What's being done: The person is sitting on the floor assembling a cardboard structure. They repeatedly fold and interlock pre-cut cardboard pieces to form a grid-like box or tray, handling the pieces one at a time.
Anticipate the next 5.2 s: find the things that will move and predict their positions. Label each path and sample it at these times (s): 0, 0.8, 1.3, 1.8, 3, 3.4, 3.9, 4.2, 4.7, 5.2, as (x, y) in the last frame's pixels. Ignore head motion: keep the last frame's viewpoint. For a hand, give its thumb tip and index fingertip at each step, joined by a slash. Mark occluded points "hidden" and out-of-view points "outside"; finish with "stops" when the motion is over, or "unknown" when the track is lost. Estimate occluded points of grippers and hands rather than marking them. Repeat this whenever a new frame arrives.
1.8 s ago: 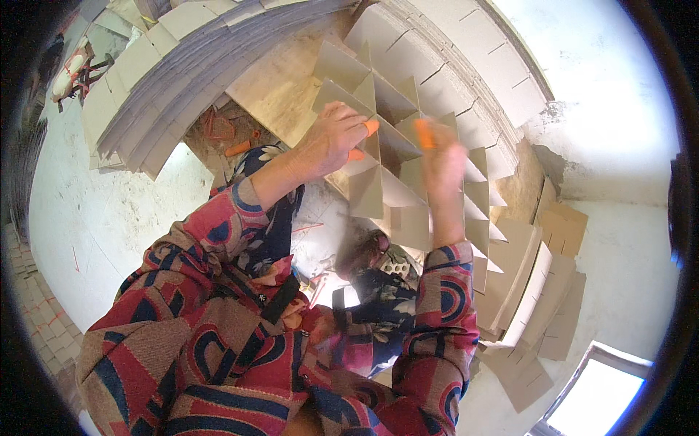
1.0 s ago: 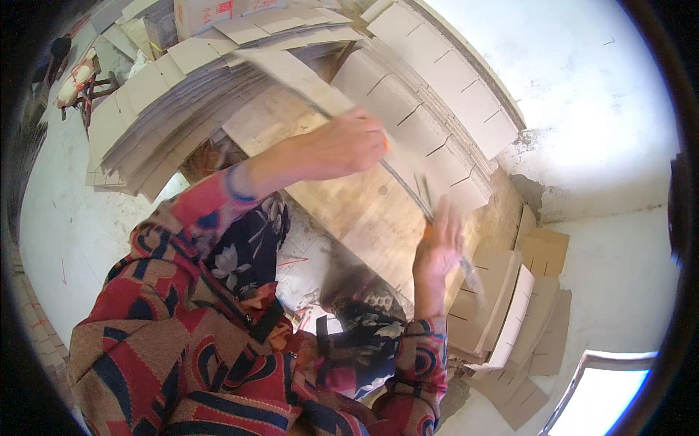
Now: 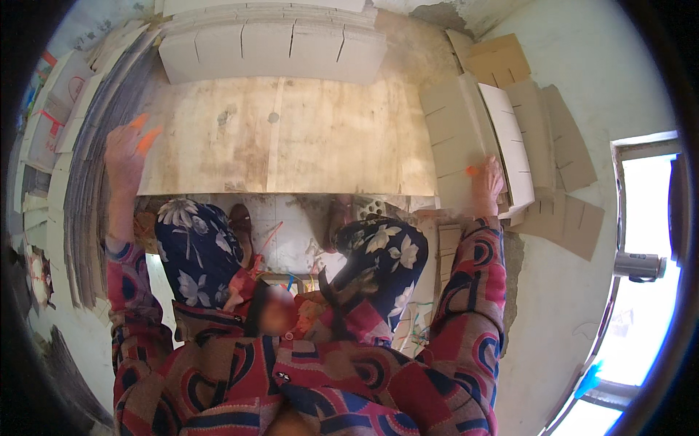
short slotted cardboard strip: (457, 142) (413, 33) (399, 33) (374, 42) (369, 44) (369, 50) (377, 52) (372, 52) (363, 62) (366, 63)
long slotted cardboard strip: (273, 52) (267, 53) (264, 69) (268, 90) (305, 117) (304, 121) (309, 128) (314, 125) (311, 137) (310, 142)
long slotted cardboard strip: hidden hidden hidden (262, 49) (273, 56) (278, 68) (306, 82) (309, 82) (304, 93) (302, 96)
long slotted cardboard strip: hidden hidden hidden hidden hidden (261, 41) (262, 48) (270, 49) stops
left hand: (154, 134)/(145, 119) (308, 48)/(308, 34) (317, 62)/(318, 59) (344, 100)/(346, 93) (319, 44)/(318, 42) (345, 65)/(337, 57) (314, 41)/(311, 26) (314, 38)/(312, 35) (323, 36)/(320, 29) (328, 34)/(328, 31)
right hand: (474, 167)/(486, 162) (403, 88)/(426, 72) (391, 86)/(420, 63) (380, 98)/(400, 64) (370, 105)/(390, 65) (375, 113)/(386, 72) (375, 124)/(388, 83) (379, 128)/(384, 79) (381, 132)/(382, 91) (383, 144)/(382, 97)

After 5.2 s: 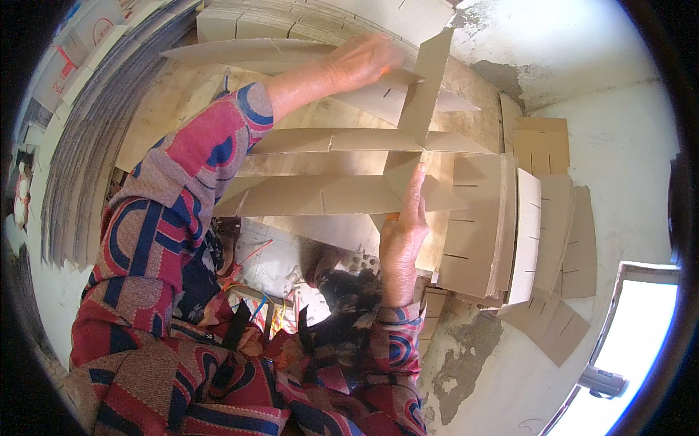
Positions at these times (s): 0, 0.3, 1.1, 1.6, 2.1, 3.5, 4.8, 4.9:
short slotted cardboard strip: (416, 120) (414, 130) (394, 163) (392, 195) stops
long slotted cardboard strip: (325, 195) (317, 208) (309, 229) (318, 220) (318, 220) (268, 196) (294, 188) (294, 188)
long slotted cardboard strip: (333, 140) (321, 155) (303, 189) (240, 181) stops
long slotted cardboard strip: (317, 63) (312, 65) (299, 91) (316, 131) (316, 131) (316, 131) (289, 97) (299, 97)
short slotted cardboard strip: hidden (478, 231) (478, 231) (478, 231) (480, 224) (366, 189) (329, 160) (337, 167)
left hand: (386, 68)/(386, 64) (381, 68)/(379, 68) (369, 99)/(362, 93) (288, 165)/(287, 141) (257, 157)/(267, 141) (287, 209)/(281, 201) (296, 94)/(301, 83) (300, 96)/(306, 83)
right hand: (403, 217)/(421, 168) (401, 229)/(420, 182) (403, 240)/(414, 191) (457, 240)/(473, 227) (486, 247)/(499, 251) (411, 219)/(424, 187) (364, 199)/(361, 184) (374, 200)/(371, 187)

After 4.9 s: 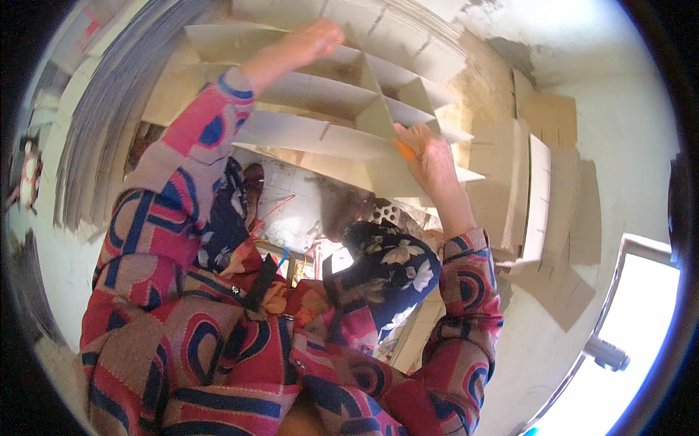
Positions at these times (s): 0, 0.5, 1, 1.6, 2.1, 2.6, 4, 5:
long slotted cardboard strip: (325, 137) (325, 137) (325, 137) (312, 132) (315, 133) (313, 130) (335, 129) (284, 120)
long slotted cardboard strip: (325, 57) (305, 47) stops
short slotted cardboard strip: (491, 180) (489, 175) (561, 140) (352, 74) (346, 73) (331, 82) (304, 69) (304, 69)
short slotted cardboard strip: hidden hidden hidden (488, 182) (488, 182) (488, 182) (522, 234) (236, 68)
left hand: (333, 51)/(340, 40) (356, 84)/(376, 57) (292, 119)/(300, 77) (292, 129)/(290, 125) (291, 126)/(289, 125) (291, 124)/(296, 120) (260, 100)/(265, 79) (252, 113)/(249, 107)
right hand: (405, 143)/(402, 132) (496, 201)/(512, 199) (533, 181)/(546, 178) (391, 118)/(410, 66) (379, 110)/(395, 57) (361, 104)/(363, 53) (497, 201)/(506, 199) (327, 111)/(349, 49)

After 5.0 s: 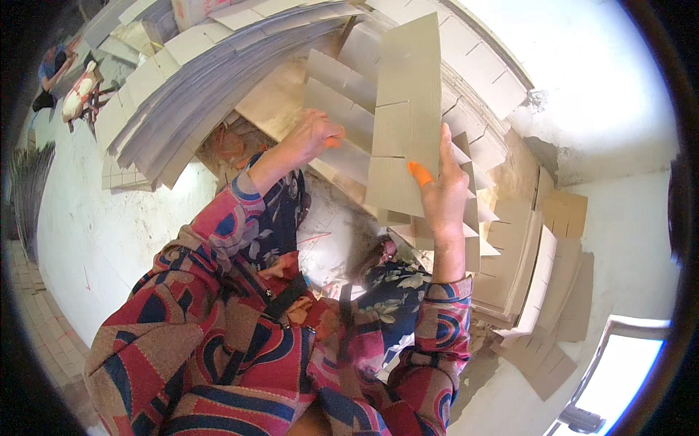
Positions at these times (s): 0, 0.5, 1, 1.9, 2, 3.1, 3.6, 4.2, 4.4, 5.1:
long slotted cardboard strip: (355, 161) (347, 162) (347, 159) (394, 180) (394, 180) hidden hidden hidden hidden hidden
short slotted cardboard strip: (406, 114) (367, 95) (358, 90) (347, 95) (350, 112) hidden hidden hidden hidden hidden
assembled cardboard grid: hidden hidden hidden (406, 143) (407, 144) (296, 24) (243, 18) (243, 18) hidden hidden
short slotted cardboard strip: hidden hidden hidden hidden hidden hidden (511, 248) (506, 251) (563, 229) (537, 163)
left hand: (339, 145)/(338, 139) (344, 141)/(345, 136) (343, 137)/(344, 136) (351, 138)/(350, 136) (352, 139)/(351, 136) (246, 42)/(248, 23) (318, 106)/(319, 84) (411, 136)/(412, 123) (436, 123)/(442, 108) (456, 118)/(457, 116)
right hand: (416, 166)/(447, 125) (400, 145)/(420, 102) (392, 145)/(409, 99) (374, 149)/(376, 112) (370, 151)/(371, 118) (488, 185)/(498, 167) (506, 266)/(517, 267) (512, 279)/(520, 282) (532, 264)/(536, 273) (508, 191)/(532, 191)

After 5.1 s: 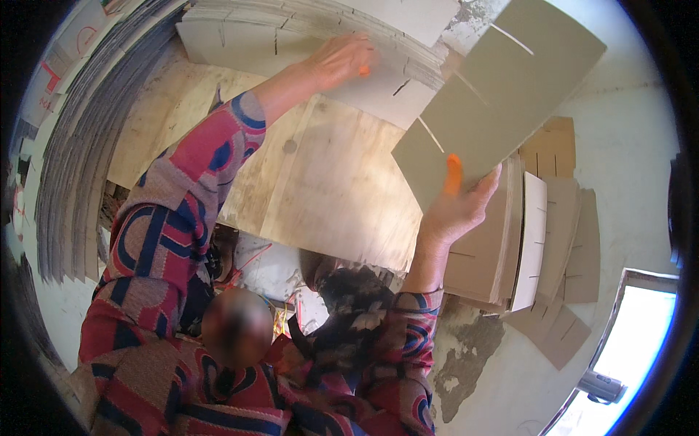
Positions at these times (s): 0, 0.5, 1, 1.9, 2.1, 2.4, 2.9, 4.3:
short slotted cardboard strip: (497, 109) (480, 102) (439, 98) (448, 88) (439, 86) (429, 94) (421, 99) (428, 111)
long slotted cardboard strip: (306, 60) (293, 93) (292, 126) (332, 152) (328, 151) (321, 155) (312, 164) (332, 174)
long slotted cardboard strip: hidden hidden (297, 61) (298, 60) (299, 67) (302, 74) (290, 75) (342, 135)
left hand: (362, 71)/(362, 67) (365, 110)/(368, 108) (382, 168)/(378, 163) (365, 66)/(370, 58) (366, 72)/(369, 68) (383, 88)/(381, 84) (365, 86)/(368, 86) (357, 61)/(364, 49)
right hand: (458, 162)/(498, 156) (445, 161)/(486, 150) (415, 166)/(452, 140) (410, 163)/(461, 135) (410, 165)/(456, 131) (414, 170)/(452, 133) (407, 173)/(442, 132) (412, 193)/(441, 151)

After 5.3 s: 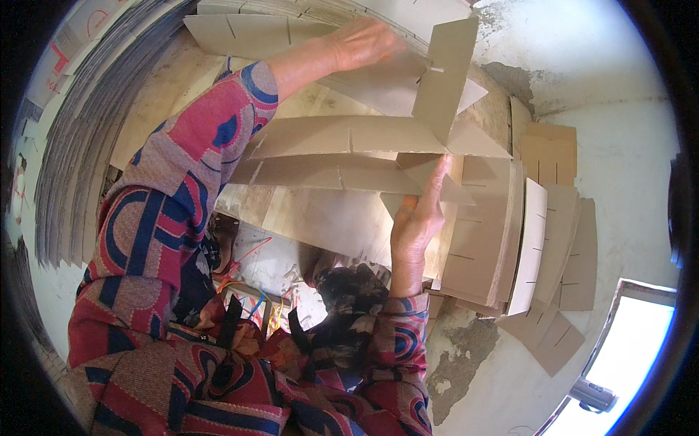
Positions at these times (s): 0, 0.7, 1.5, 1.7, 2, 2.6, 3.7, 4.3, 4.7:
short slotted cardboard strip: (435, 114) (443, 133) (407, 214) stops
long slotted cardboard strip: (339, 172) (337, 197) (318, 223) (318, 223) (318, 223) (271, 211) (265, 228) stops
long slotted cardboard strip: (349, 134) (350, 156) (253, 184) stops
long slotted cardboard strip: (328, 57) (331, 61) (330, 170) (330, 170) (330, 170) (330, 170) (257, 122) (272, 112) (277, 114)
short slotted cardboard strip: hidden (488, 239) (488, 239) (488, 239) (491, 243) (383, 239) (335, 207) (341, 187) (333, 179)
left hand: (389, 53)/(388, 49) (403, 66)/(410, 63) (347, 139)/(353, 113) (277, 203)/(286, 172) (279, 217)/(288, 190) (289, 208)/(284, 200) (293, 102)/(301, 87) (295, 91)/(302, 79) (299, 96)/(306, 85)
right hand: (420, 200)/(448, 157) (427, 221)/(454, 173) (445, 245)/(468, 227) (486, 260)/(501, 259) (498, 255)/(507, 253) (434, 261)/(466, 224) (391, 250)/(411, 205) (377, 228)/(385, 177) (357, 237)/(378, 194)

